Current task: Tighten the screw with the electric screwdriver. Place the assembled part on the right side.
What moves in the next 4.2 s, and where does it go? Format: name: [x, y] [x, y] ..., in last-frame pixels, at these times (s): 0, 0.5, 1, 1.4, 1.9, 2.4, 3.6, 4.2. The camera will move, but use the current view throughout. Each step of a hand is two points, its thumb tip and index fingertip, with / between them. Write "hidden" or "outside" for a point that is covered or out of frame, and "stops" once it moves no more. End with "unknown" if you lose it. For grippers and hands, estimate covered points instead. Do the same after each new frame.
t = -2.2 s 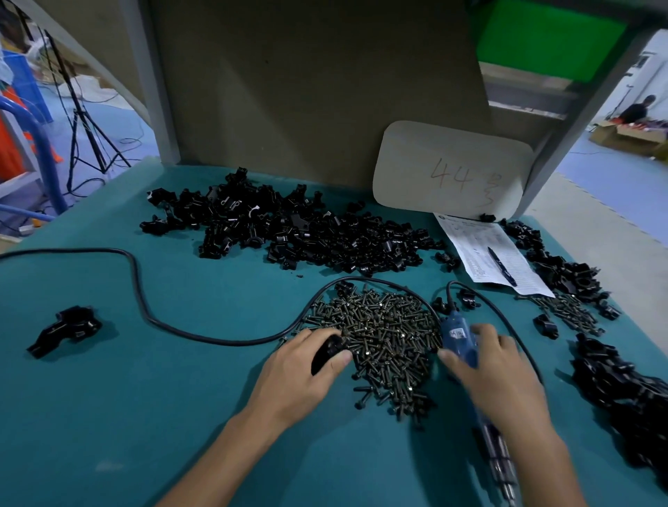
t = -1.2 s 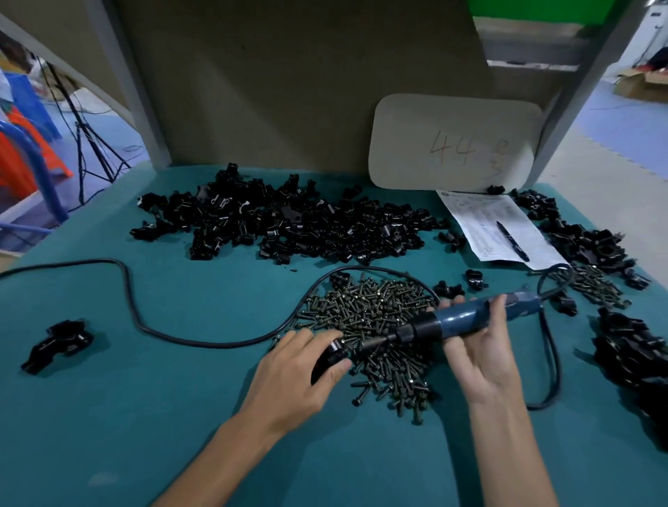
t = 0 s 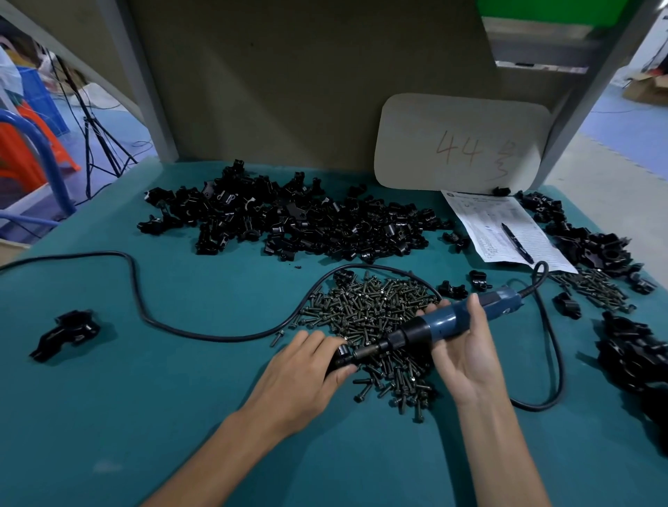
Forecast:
blue electric screwdriver: [443, 323] [441, 323] [441, 323] [442, 320] [485, 360] [478, 379] stops
assembled black plastic clamp: [339, 358] [340, 356] [340, 355] [338, 354] [325, 334] [459, 363] [622, 325] hidden
left hand: [355, 364]/[346, 343] [354, 362]/[346, 344] [352, 363]/[344, 346] [352, 360]/[343, 357] [344, 328]/[342, 331] [464, 393]/[469, 340] [276, 276]/[279, 264] [297, 249]/[293, 220]
right hand: [470, 293]/[452, 293] [468, 293]/[450, 293] [474, 294]/[449, 295] [477, 292]/[447, 292] [455, 343]/[482, 331] [470, 365]/[469, 338] [616, 311]/[618, 302] [388, 247]/[375, 224]

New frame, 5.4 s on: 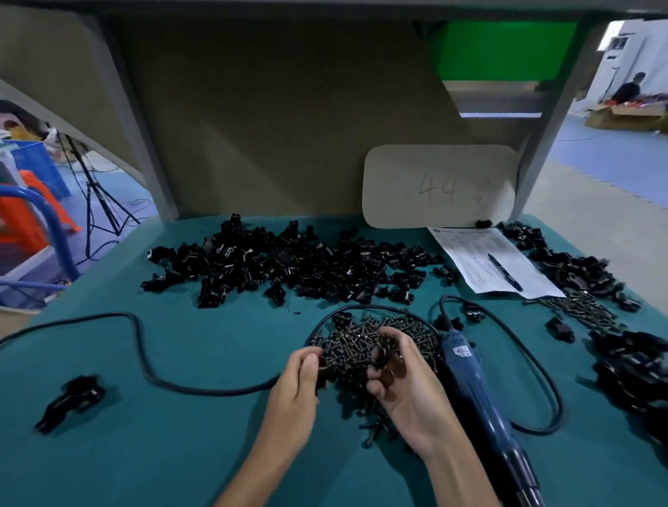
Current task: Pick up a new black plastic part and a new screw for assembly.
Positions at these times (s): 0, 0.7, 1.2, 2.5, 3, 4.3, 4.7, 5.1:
black plastic clamp body: [318, 368] [315, 373] [324, 376] [326, 380] [326, 382] [321, 381] [323, 378] [316, 375]
black plastic clamp cap: [382, 358] [359, 374] [348, 367] [339, 371] [338, 372] [334, 374] [338, 368] [328, 364]
dark metal screw: hidden hidden hidden hidden hidden [386, 335] [355, 358] [341, 364]
left hand: [313, 354]/[325, 350] [330, 377]/[308, 357] [338, 374]/[335, 351] [344, 386]/[336, 358] [341, 389]/[334, 359] [345, 381]/[331, 350] [346, 380]/[331, 353] [339, 377]/[323, 350]
right hand: [399, 335]/[374, 330] [368, 358]/[355, 335] [352, 371]/[345, 359] [347, 369]/[339, 362] [347, 373]/[339, 365] [392, 330]/[388, 338] [360, 349]/[355, 353] [348, 365]/[344, 358]

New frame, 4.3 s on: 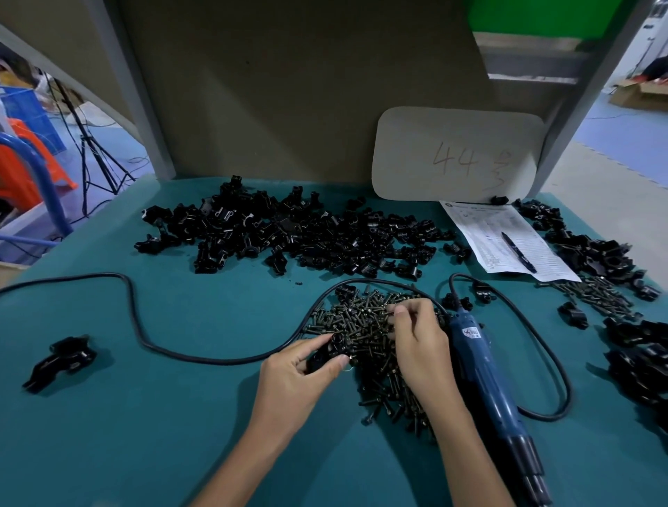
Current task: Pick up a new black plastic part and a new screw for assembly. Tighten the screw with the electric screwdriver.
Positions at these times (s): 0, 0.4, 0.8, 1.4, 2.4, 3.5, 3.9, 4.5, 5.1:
blue electric screwdriver: [499, 398] [499, 398] [499, 398] [499, 398] [490, 398] [462, 337] [459, 339] [455, 340] [454, 340]
black plastic clamp body: [323, 356] [325, 353] [318, 349] [317, 350] [316, 354] [332, 361] [333, 367] stops
black plastic clamp cap: [337, 349] [342, 344] [331, 339] [331, 340] [328, 346] [348, 354] [350, 361] stops
dark metal screw: [394, 312] [359, 334] [343, 338] [344, 338] hidden [360, 352] [359, 363] [354, 363] [354, 363]
left hand: [349, 358]/[335, 324] [349, 356]/[335, 328] [342, 353]/[326, 324] [339, 349]/[323, 320] [342, 358]/[329, 331] [352, 370]/[344, 341] stops
right hand: [399, 307]/[395, 314] [365, 324]/[359, 328] [350, 340]/[347, 333] [347, 328]/[347, 342] [438, 355]/[465, 329] [494, 312]/[468, 315] [485, 314]/[464, 314] [480, 314]/[462, 314] [477, 315]/[460, 316]

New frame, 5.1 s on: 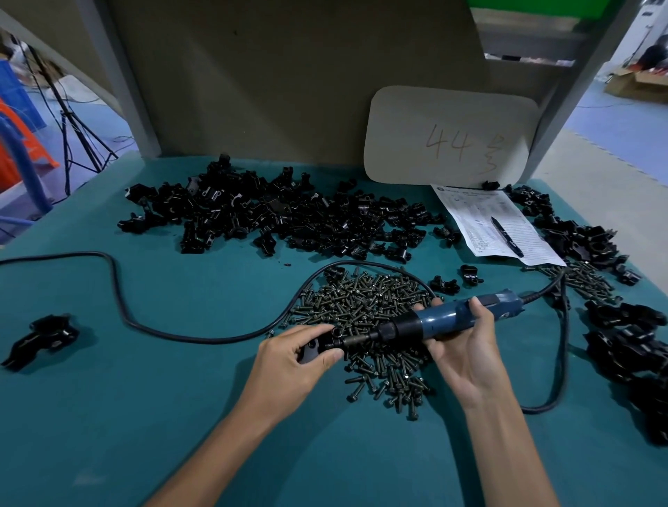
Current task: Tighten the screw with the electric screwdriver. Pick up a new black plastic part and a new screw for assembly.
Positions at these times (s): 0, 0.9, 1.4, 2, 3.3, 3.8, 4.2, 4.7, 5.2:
blue electric screwdriver: [439, 320] [437, 320] [436, 319] [515, 320] [511, 379] stops
black plastic clamp body: [317, 346] [316, 345] [316, 344] [309, 337] [302, 334] [304, 337] [305, 339] [309, 340] [316, 340]
black plastic clamp cap: [332, 340] [331, 339] [331, 336] [320, 339] [318, 328] [317, 328] [319, 330] [321, 330] [331, 331]
dark metal screw: hidden hidden hidden hidden [359, 308] [339, 323] [332, 327] [328, 328] [339, 333]
left hand: [340, 352]/[333, 322] [342, 352]/[332, 321] [337, 345]/[330, 321] [308, 308]/[313, 311] [318, 336]/[307, 314] [329, 336]/[322, 320] [330, 339]/[325, 318] [332, 340]/[327, 318] [336, 342]/[329, 321]
right hand: [463, 296]/[447, 298] [461, 298]/[442, 299] [462, 297]/[444, 295] [536, 273]/[532, 283] [361, 304]/[356, 298] [344, 314]/[342, 309] [336, 319]/[333, 317] [331, 324]/[337, 344] [378, 314]/[382, 323]

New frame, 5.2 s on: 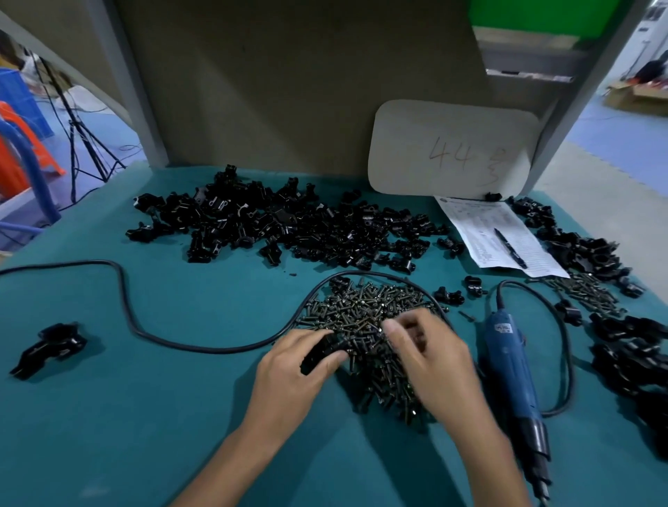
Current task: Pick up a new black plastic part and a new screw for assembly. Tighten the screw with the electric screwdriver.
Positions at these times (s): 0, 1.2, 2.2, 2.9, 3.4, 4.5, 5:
blue electric screwdriver: [520, 391] [458, 330] [457, 330] [457, 326] [455, 330] stops
black plastic clamp body: [323, 351] [334, 358] [346, 372] [347, 378] [344, 370] stops
black plastic clamp cap: [337, 342] [347, 350] [355, 369] [353, 375] [349, 368] stops
dark metal screw: [345, 344] [358, 347] [361, 371] hidden hidden hidden hidden
left hand: [343, 353]/[335, 332] [354, 363]/[343, 348] [364, 378]/[350, 374] [366, 386]/[343, 383] [357, 376]/[337, 367] [358, 375]/[333, 370] [358, 375]/[335, 373]
right hand: [385, 325]/[389, 334] [497, 310]/[469, 305] [490, 302]/[454, 302] [496, 296]/[456, 304] [490, 298]/[465, 300] [476, 302]/[455, 304] [479, 302]/[456, 298]

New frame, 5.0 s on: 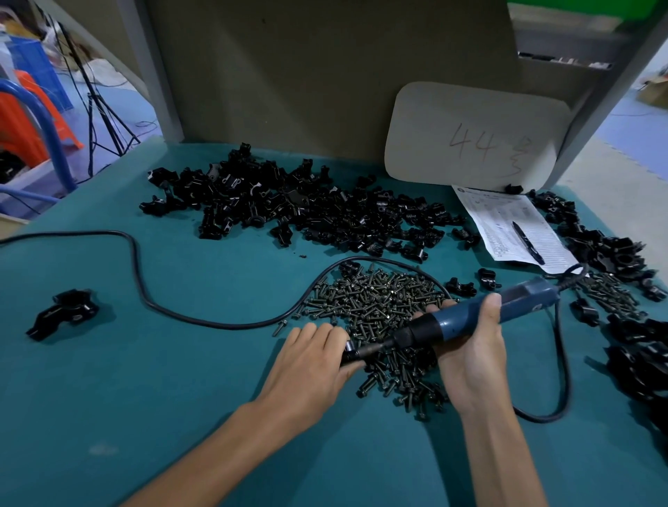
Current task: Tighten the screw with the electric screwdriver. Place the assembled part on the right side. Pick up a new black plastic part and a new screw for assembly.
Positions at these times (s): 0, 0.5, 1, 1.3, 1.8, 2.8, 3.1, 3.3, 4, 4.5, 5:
blue electric screwdriver: [460, 320] [523, 301] [490, 379] [486, 367] stops
black plastic clamp body: [348, 352] [328, 356] [348, 338] [497, 378] outside hidden hidden hidden hidden hidden hidden
black plastic clamp cap: [352, 350] [338, 351] [358, 329] [509, 376] outside hidden hidden hidden hidden hidden hidden
black plastic clamp body: hidden hidden hidden hidden hidden [286, 237] [285, 232] [299, 261] [341, 295] [321, 309] [322, 304]
black plastic clamp cap: hidden hidden hidden hidden hidden [408, 244] [408, 236] [371, 280] [357, 292] [367, 288] [347, 298]
left hand: [364, 359]/[340, 356] [354, 355]/[335, 363] [368, 339]/[361, 325] [475, 393]/[491, 331] [356, 324]/[367, 314] [295, 240]/[291, 230] [266, 218]/[282, 227] [318, 256]/[312, 259] [346, 314]/[336, 281] [342, 321]/[317, 295] [327, 301]/[329, 293]
right hand: [493, 294]/[469, 289] [540, 272]/[525, 273] [465, 340]/[498, 323] [485, 363]/[507, 347] outside [405, 251]/[405, 238] [401, 230]/[400, 218] [372, 272]/[373, 255] [363, 287]/[349, 282] [367, 285]/[361, 272] [355, 296]/[344, 286]

